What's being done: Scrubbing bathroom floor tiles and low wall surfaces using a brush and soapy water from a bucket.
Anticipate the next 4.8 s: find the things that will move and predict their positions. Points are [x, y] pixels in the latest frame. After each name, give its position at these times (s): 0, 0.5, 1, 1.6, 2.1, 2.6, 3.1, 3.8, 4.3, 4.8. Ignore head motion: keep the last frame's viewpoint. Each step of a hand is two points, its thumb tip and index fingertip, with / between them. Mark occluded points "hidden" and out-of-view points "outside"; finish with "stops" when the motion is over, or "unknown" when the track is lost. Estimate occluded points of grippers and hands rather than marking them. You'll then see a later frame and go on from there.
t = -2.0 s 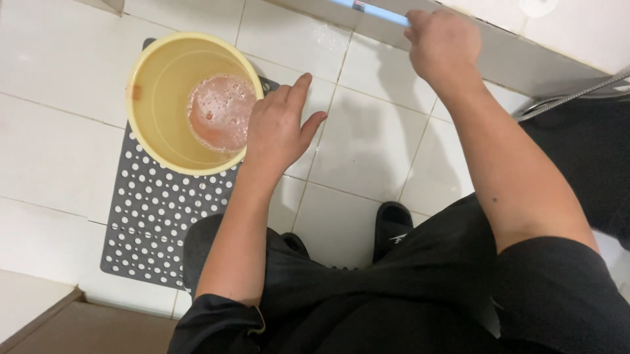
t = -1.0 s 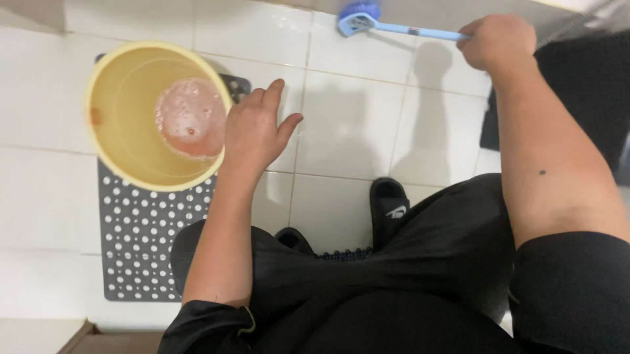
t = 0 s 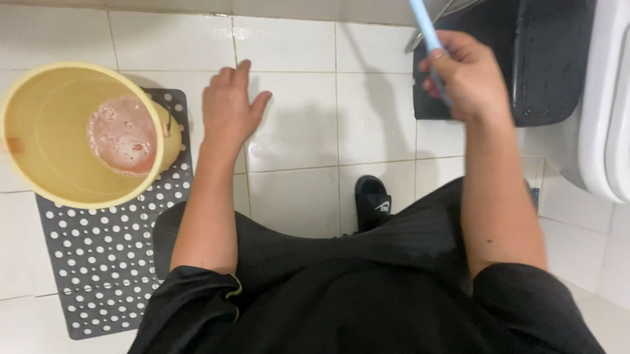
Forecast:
yellow plastic bucket: [89, 136] [124, 117] [129, 121] [211, 95] [233, 92] [244, 88] [242, 87] [245, 86] [231, 90] [235, 89]
light blue long-handled scrub brush: [421, 18] [367, 30] [369, 32] [354, 46] [283, 80] [313, 90] [262, 94] [386, 28] [385, 27] [397, 24]
left hand: [269, 97]/[247, 62] [185, 126]/[132, 113] [180, 126]/[174, 125] [257, 130]/[259, 125] [271, 154]/[269, 143] [289, 170]/[272, 145] [294, 165]/[277, 145] [290, 158]/[271, 137] [294, 155]/[270, 134] [294, 156]/[270, 132]
right hand: [432, 54]/[428, 43] [376, 65]/[364, 61] [374, 54]/[363, 54] [361, 72]/[352, 56] [366, 112]/[344, 84] [389, 94]/[373, 85] [311, 105]/[297, 95] [453, 72]/[437, 46] [450, 49]/[433, 33] [469, 45]/[450, 29]

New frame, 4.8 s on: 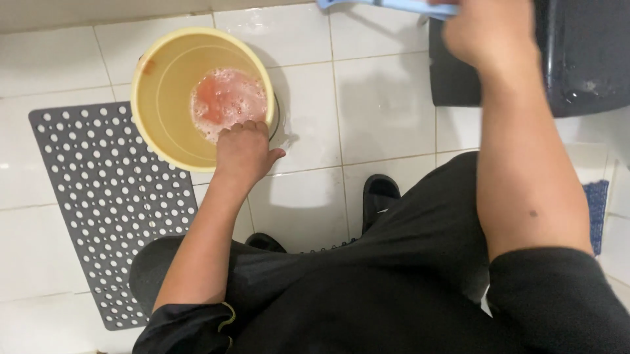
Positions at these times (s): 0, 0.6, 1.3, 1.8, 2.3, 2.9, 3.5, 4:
yellow plastic bucket: [204, 99] [208, 102] [208, 101] [210, 98] [207, 98] [208, 96] [200, 110] [193, 115]
light blue long-handled scrub brush: [381, 3] [366, 19] outside [394, 6] [360, 23] [325, 58] [364, 35] [399, 1]
left hand: [282, 156]/[256, 134] [284, 154]/[260, 130] [283, 153]/[260, 128] [282, 152]/[259, 126] [282, 153]/[259, 127] [271, 140]/[263, 131] [259, 156]/[253, 142] [271, 160]/[251, 138]
right hand: [468, 19]/[443, 3] [433, 25]/[417, 10] [507, 17]/outside [486, 11]/[474, 0] [406, 17]/[398, 26] [363, 116]/[354, 81] [410, 83]/[407, 50] [488, 28]/[475, 4]

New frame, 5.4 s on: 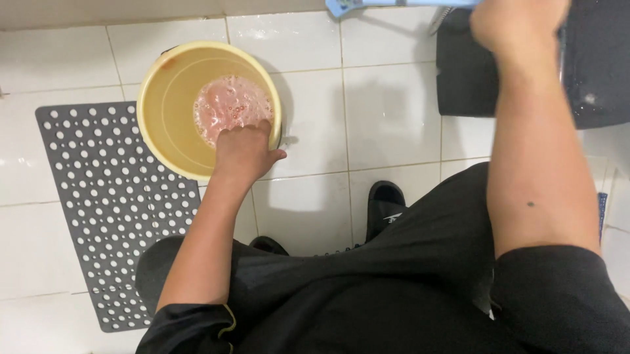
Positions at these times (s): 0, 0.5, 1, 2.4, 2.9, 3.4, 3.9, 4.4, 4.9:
yellow plastic bucket: [210, 110] [211, 108] [210, 109] [207, 100] [217, 93] [225, 92] [224, 97] [211, 102] [203, 106]
light blue long-handled scrub brush: hidden [399, 5] [391, 11] [294, 21] [241, 95] [245, 99] [308, 34] [360, 66] [353, 86]
left hand: [284, 155]/[263, 132] [283, 155]/[262, 133] [283, 156]/[262, 134] [283, 165]/[262, 144] [288, 171]/[265, 137] [292, 170]/[272, 132] [282, 168]/[262, 138] [289, 165]/[268, 120] [296, 166]/[273, 104]

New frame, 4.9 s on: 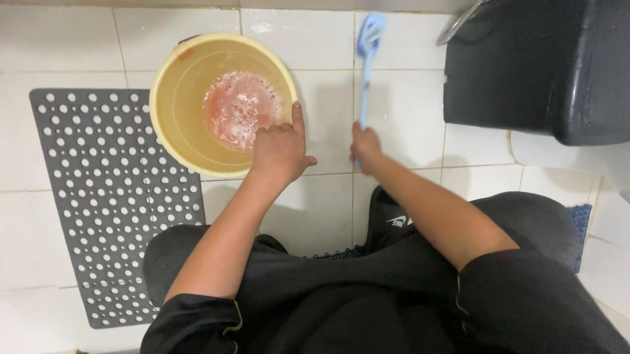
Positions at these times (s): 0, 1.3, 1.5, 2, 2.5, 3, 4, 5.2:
yellow plastic bucket: [224, 105] [217, 103] [217, 106] [233, 99] [232, 109] [226, 113] [181, 89] [157, 132]
light blue long-handled scrub brush: [366, 86] [408, 127] [353, 123] [340, 112] [360, 89] [382, 85] [318, 121] [275, 91]
left hand: [315, 164]/[293, 103] [282, 145]/[285, 91] [282, 145]/[285, 92] [282, 149]/[298, 100] [292, 153]/[290, 127] [286, 141]/[284, 129] [218, 135]/[224, 131] [262, 163]/[250, 154]
right hand: [352, 126]/[352, 141] [380, 156]/[377, 167] [349, 161]/[348, 172] [336, 150]/[335, 162] [355, 128]/[354, 141] [371, 125]/[371, 140] [324, 151]/[326, 164] [290, 130]/[301, 140]

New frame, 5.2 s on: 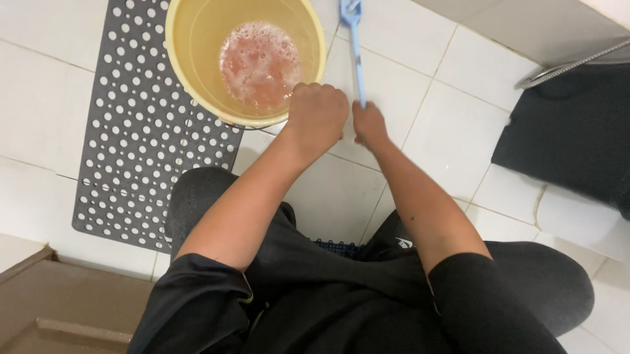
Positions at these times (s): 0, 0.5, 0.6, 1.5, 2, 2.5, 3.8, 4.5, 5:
yellow plastic bucket: [246, 49] [242, 47] [236, 45] [240, 42] [238, 53] [262, 65] [272, 62] [282, 64] [283, 65]
light blue long-handled scrub brush: [357, 59] [385, 51] [383, 35] [265, 63] [456, 25] [354, 83] [339, 110] [407, 115] [449, 123]
left hand: [336, 129]/[330, 114] [337, 108]/[339, 107] [341, 111]/[343, 106] [349, 125]/[350, 114] [336, 152]/[330, 127] [341, 143]/[321, 114] [350, 148]/[326, 101] [354, 151]/[330, 116] [355, 149]/[326, 115]
right hand: [355, 105]/[358, 119] [380, 98]/[381, 110] [394, 90]/[401, 93] [320, 75]/[318, 63] [487, 104]/[496, 85] [366, 122]/[371, 104] [340, 141]/[336, 155] [379, 141]/[368, 149] [416, 145]/[404, 154]

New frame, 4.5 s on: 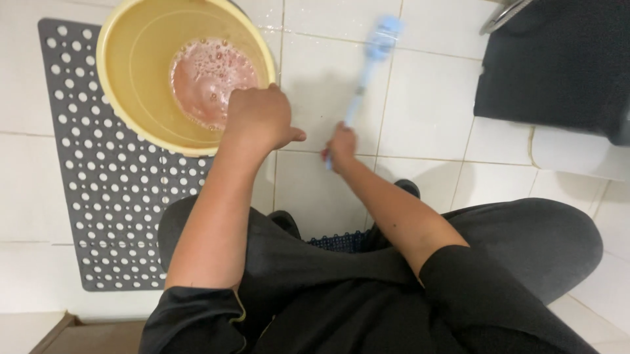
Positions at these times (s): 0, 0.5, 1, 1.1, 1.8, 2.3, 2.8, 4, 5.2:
yellow plastic bucket: [188, 73] [189, 73] [197, 70] [198, 72] [193, 71] [195, 73] [195, 73] [128, 62] [165, 68]
light blue long-handled scrub brush: [361, 89] [405, 85] [389, 82] [402, 90] [380, 113] [354, 98] [314, 55] [216, 6] [211, 62]
left hand: [303, 139]/[270, 111] [303, 137]/[266, 111] [306, 138]/[269, 111] [304, 137]/[268, 110] [305, 131]/[268, 118] [332, 123]/[320, 69] [312, 108]/[287, 59] [302, 134]/[284, 108] [317, 143]/[305, 102]
right hand: [341, 123]/[334, 134] [381, 116]/[372, 128] [368, 117]/[360, 129] [375, 120]/[365, 130] [373, 137]/[367, 151] [352, 131]/[351, 146] [324, 97]/[328, 119] outside [272, 85]/[267, 71]

